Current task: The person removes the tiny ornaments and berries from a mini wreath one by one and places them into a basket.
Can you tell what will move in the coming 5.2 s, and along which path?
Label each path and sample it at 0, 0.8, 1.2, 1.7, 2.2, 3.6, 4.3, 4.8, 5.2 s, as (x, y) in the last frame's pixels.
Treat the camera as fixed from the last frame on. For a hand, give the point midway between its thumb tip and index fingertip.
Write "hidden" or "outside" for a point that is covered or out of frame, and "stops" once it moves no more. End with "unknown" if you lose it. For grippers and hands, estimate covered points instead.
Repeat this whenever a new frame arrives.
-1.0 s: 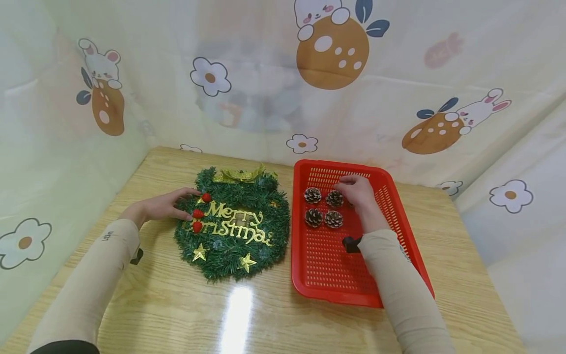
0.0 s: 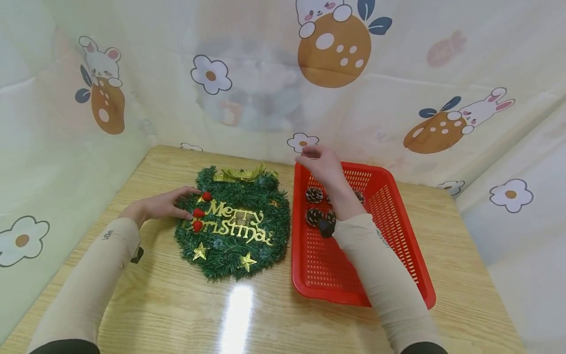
small red berry: (199, 212) (199, 212) (199, 212) (199, 212) (196, 211) (198, 210) (202, 205) (208, 194) (216, 184)
right hand: (307, 154) (236, 166) (216, 188) (210, 204) (208, 206) (208, 207) (210, 204) (217, 192) (225, 184)

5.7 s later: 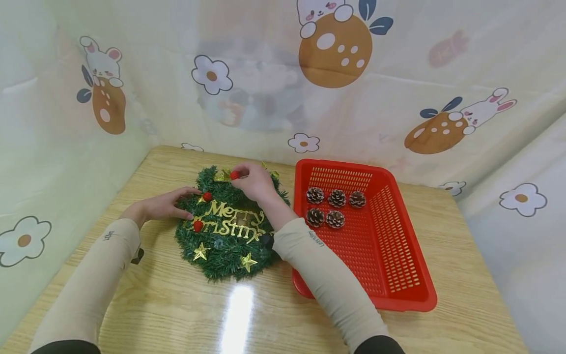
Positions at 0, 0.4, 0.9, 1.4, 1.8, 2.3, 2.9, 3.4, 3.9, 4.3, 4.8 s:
small red berry: (234, 175) (246, 169) (269, 160) (295, 157) (317, 165) (333, 175) hidden hidden hidden hidden hidden
right hand: (243, 177) (255, 170) (276, 161) (302, 158) (323, 168) (339, 177) (340, 178) (327, 169) (285, 155) (242, 163) (210, 193)

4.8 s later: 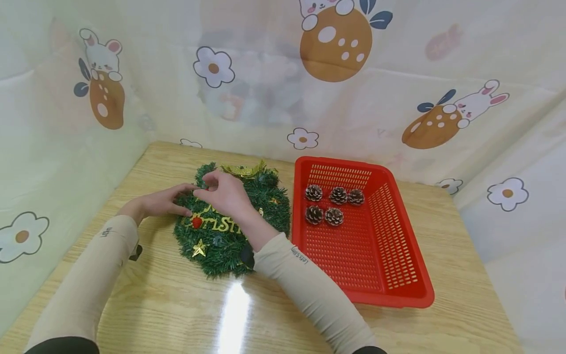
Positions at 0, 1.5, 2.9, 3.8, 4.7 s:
small red berry: (196, 222) (195, 222) (198, 216) (238, 170) (302, 159)
right hand: (211, 186) (209, 220) (209, 216) (247, 173) (310, 161)

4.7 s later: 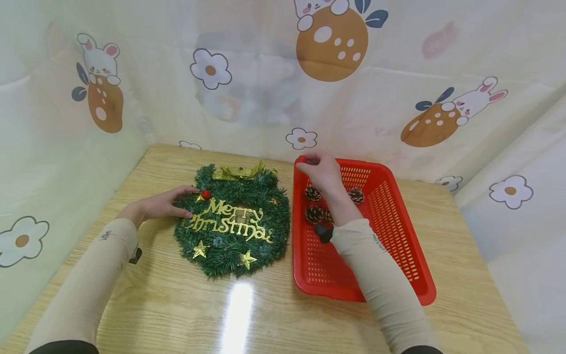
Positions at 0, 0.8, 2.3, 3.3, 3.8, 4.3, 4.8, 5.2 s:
right hand: (309, 161) (347, 173) (322, 148) (258, 164) (236, 174) (223, 182) (217, 190) (216, 191)

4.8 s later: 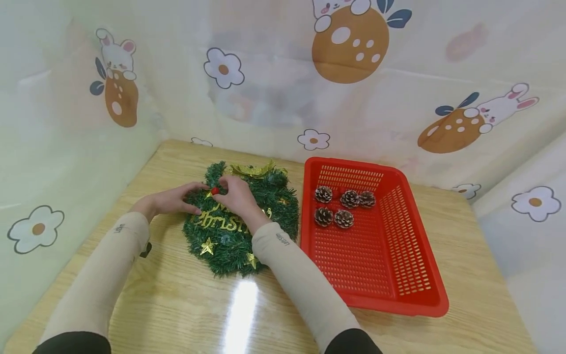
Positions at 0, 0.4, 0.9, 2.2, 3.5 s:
small red berry: (215, 192) (215, 192) (215, 191) (237, 173) (320, 179)
right hand: (228, 188) (227, 188) (226, 191) (246, 172) (327, 180)

